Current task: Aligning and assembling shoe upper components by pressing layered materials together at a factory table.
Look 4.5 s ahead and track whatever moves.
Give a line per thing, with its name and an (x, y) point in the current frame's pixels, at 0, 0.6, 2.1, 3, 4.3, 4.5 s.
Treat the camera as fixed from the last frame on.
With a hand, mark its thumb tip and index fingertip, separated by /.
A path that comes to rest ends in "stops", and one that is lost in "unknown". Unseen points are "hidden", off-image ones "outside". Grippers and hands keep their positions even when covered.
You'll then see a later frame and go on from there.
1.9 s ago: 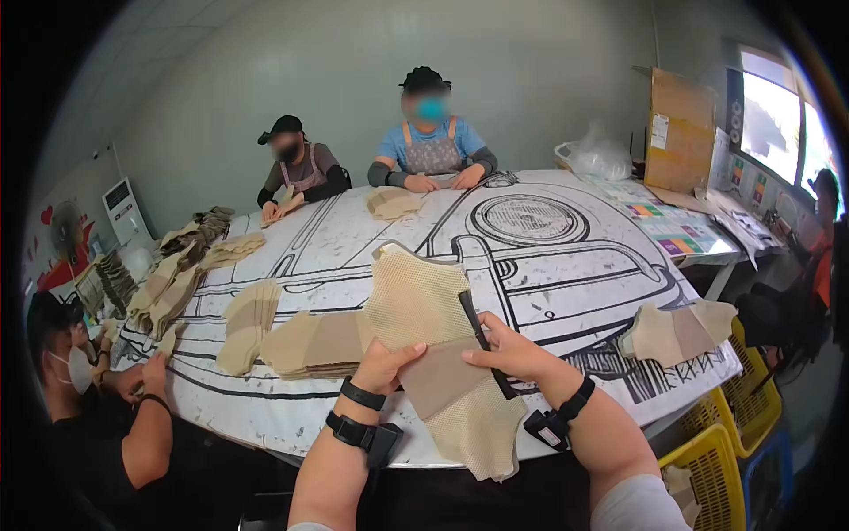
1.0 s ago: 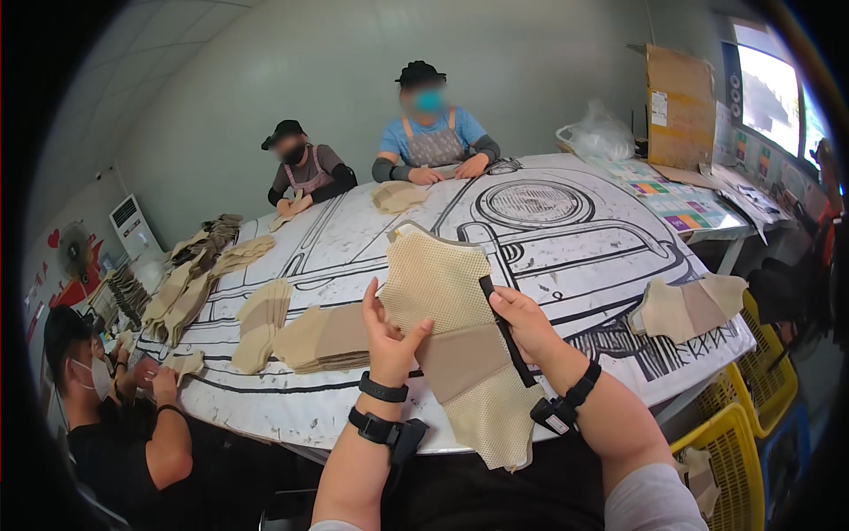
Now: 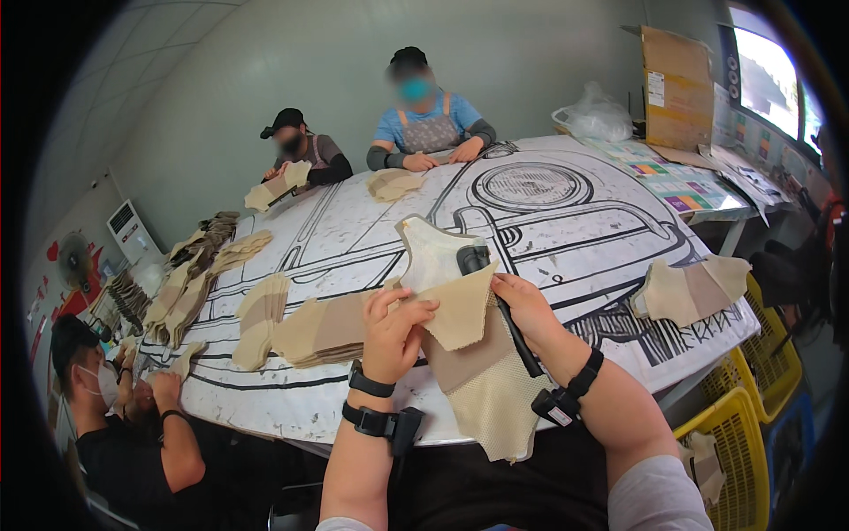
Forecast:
layered beige mesh shoe upper with black strip: (468, 345) (471, 347) (454, 354) (436, 377) (483, 369) (482, 377)
left hand: (414, 325)/(427, 317) (424, 325)/(423, 308) (392, 310)/(380, 300) (375, 369)/(369, 309) (450, 303)/(450, 278) (449, 310)/(449, 291)
right hand: (493, 276)/(475, 282) (483, 284)/(465, 281) (458, 352)/(454, 274) (459, 389)/(428, 331) (495, 293)/(478, 277) (483, 295)/(470, 289)

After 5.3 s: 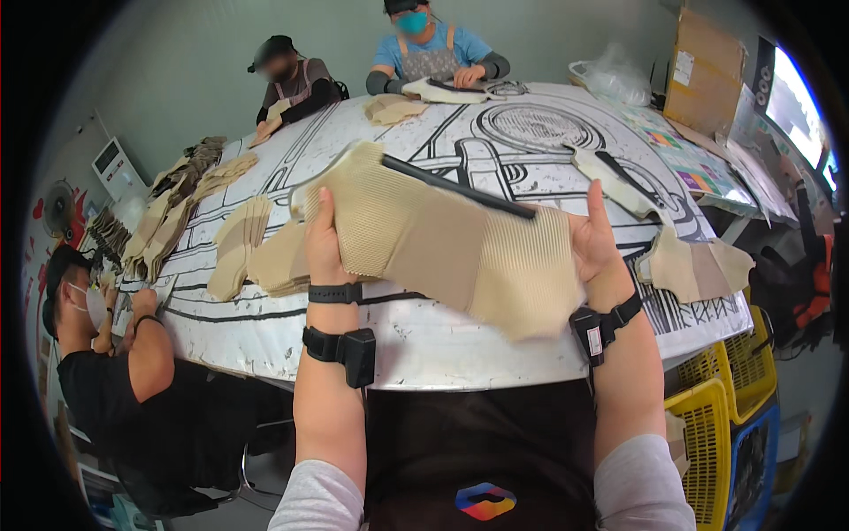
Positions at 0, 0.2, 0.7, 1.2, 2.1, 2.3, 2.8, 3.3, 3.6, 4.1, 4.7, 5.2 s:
layered beige mesh shoe upper with black strip: (442, 246) (447, 181) (522, 252) (481, 293) (498, 309) stops
left hand: (322, 193)/(347, 180) (323, 202)/(346, 184) (445, 235)/(470, 217) (476, 267)/(471, 213) (496, 263)/(496, 240) (490, 259)/(496, 247) (491, 271)/(496, 246) (514, 296)/(511, 246) (505, 284)/(506, 248) (507, 286)/(509, 255) (512, 291)/(507, 248) (513, 301)/(512, 266)
right hand: (596, 181)/(509, 206) (627, 193)/(547, 162) (556, 206)/(543, 169) (513, 215)/(529, 181) (535, 221)/(532, 212) (526, 246)/(521, 251) (534, 234)/(547, 231) (526, 254)/(521, 239) (531, 281)/(540, 295) (518, 270)/(534, 260) (511, 278)/(506, 268) (506, 279)/(504, 260)

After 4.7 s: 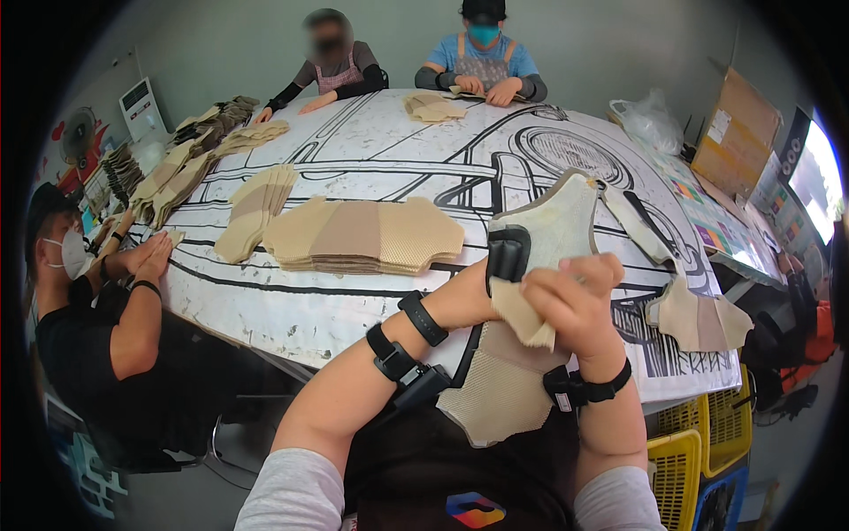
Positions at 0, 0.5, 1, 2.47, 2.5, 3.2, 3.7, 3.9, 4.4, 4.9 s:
layered beige mesh shoe upper with black strip: (520, 329) (520, 330) (521, 328) (529, 331) (528, 330) (526, 312) (520, 305) (527, 308) (514, 303) (499, 306)
left hand: (531, 310)/(531, 267) (531, 320)/(534, 286) (533, 304)/(542, 277) (529, 274)/(536, 252) (526, 269)/(538, 253) (505, 243)/(514, 230) (496, 232)/(499, 224) (498, 233)/(504, 224) (477, 234)/(483, 225) (458, 236)/(467, 227)
right hand: (534, 298)/(533, 287) (529, 297)/(533, 279) (529, 287)/(532, 267) (541, 275)/(548, 257) (541, 275)/(549, 257) (578, 267)/(580, 244) (571, 268)/(563, 249) (574, 261)/(570, 240) (562, 257)/(559, 242) (531, 279)/(525, 271)

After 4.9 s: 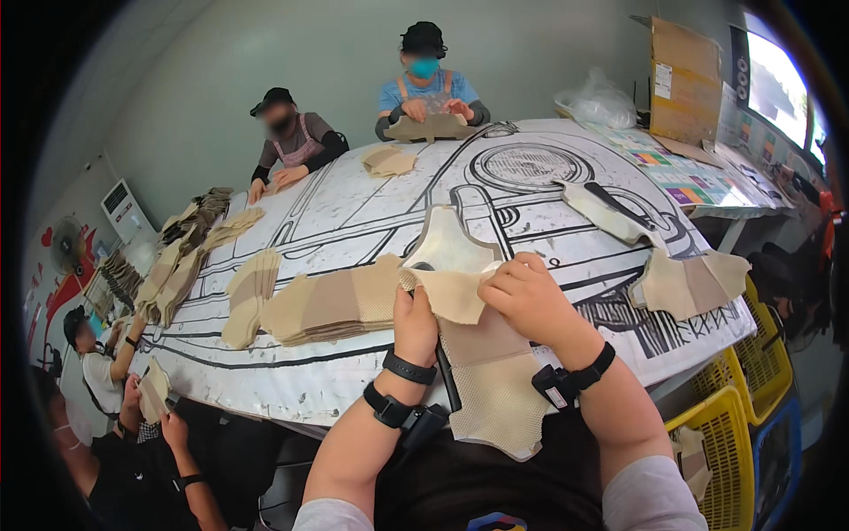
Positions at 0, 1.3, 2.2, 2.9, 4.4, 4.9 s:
layered beige mesh shoe upper with black strip: (478, 335) (519, 347) (529, 353) (501, 353) (506, 358) (485, 341)
left hand: (424, 282)/(431, 271) (489, 297)/(486, 270) (502, 308)/(505, 285) (466, 284)/(466, 275) (474, 292)/(474, 280) (438, 275)/(440, 262)
right hand: (499, 301)/(489, 296) (543, 254)/(529, 232) (567, 255)/(552, 231) (506, 267)/(497, 257) (513, 274)/(502, 255) (508, 282)/(495, 285)

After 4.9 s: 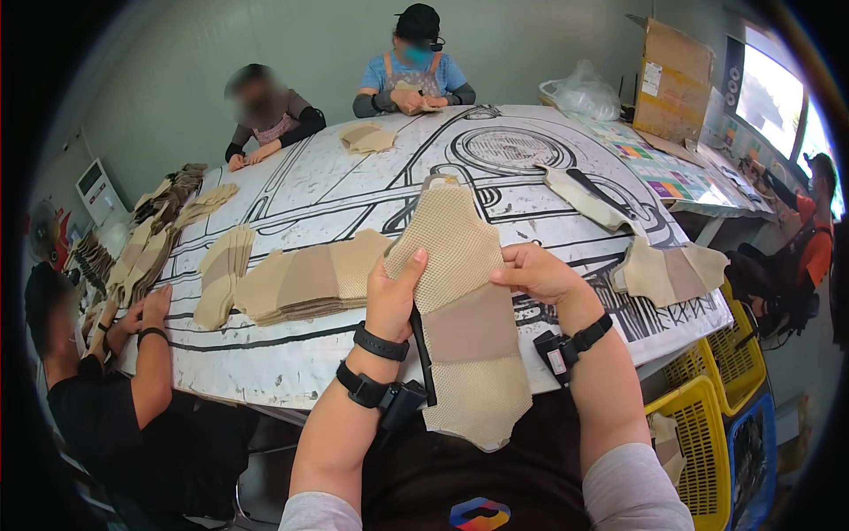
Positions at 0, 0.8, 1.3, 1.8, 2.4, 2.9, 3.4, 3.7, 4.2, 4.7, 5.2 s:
layered beige mesh shoe upper with black strip: (467, 321) (454, 310) (426, 294) (464, 325) (642, 274) (656, 278) (654, 278) (649, 283) stops
white shoe upper with black padded strip: (588, 199) (588, 199) (588, 199) (588, 199) (588, 199) (588, 199) (588, 199) (588, 199) (584, 195) (483, 238) (514, 347)
left hand: (422, 251)/(424, 238) (398, 242)/(402, 230) (361, 234)/(380, 224) (379, 239)/(418, 232) (375, 243)/(413, 241) (374, 240)/(412, 241) (375, 241)/(413, 242) (378, 239)/(417, 243) (383, 244)/(420, 245) (361, 240)/(398, 236) (318, 236)/(342, 229)
right hand: (493, 261)/(478, 264) (464, 265)/(456, 256) (474, 289)/(442, 283) (539, 311)/(520, 305) (665, 285)/(651, 257) (690, 297)/(676, 270) (687, 299)/(678, 269) (671, 248)/(666, 242) (620, 224)/(622, 220) (517, 284)/(514, 276) (631, 379)/(627, 364)

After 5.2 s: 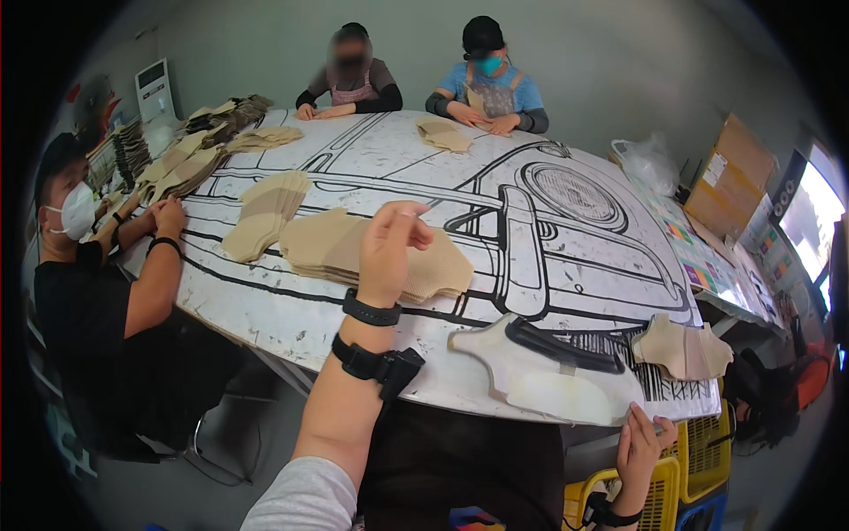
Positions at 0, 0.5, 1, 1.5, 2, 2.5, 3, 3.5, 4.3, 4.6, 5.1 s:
white shoe upper with black padded strip: (550, 372) (536, 356) stops
beige mesh lining piece with brown center: (356, 247) (356, 247) (356, 247) (384, 239) (387, 239) (387, 239) (385, 240) (380, 232) (393, 258) (581, 364) (618, 378)
left hand: (406, 211)/(427, 213) (370, 297)/(390, 254) (379, 288)/(394, 245) (395, 274)/(406, 250) (400, 274)/(412, 252) (356, 275)/(378, 236) (351, 269)/(359, 243) (341, 241)/(350, 235) (323, 295)/(312, 253) (489, 424)/(516, 420) (467, 485)/(462, 462)
right hand: (625, 433)/(626, 419) (617, 411)/(615, 394) (619, 398)/(615, 392) (645, 379)/(639, 377) (640, 378)/(634, 379) (638, 379)/(631, 380) (636, 381)/(629, 382) (614, 364)/(614, 351) (506, 467)/(502, 431) (473, 490)/(446, 425) (594, 420)/(594, 372)

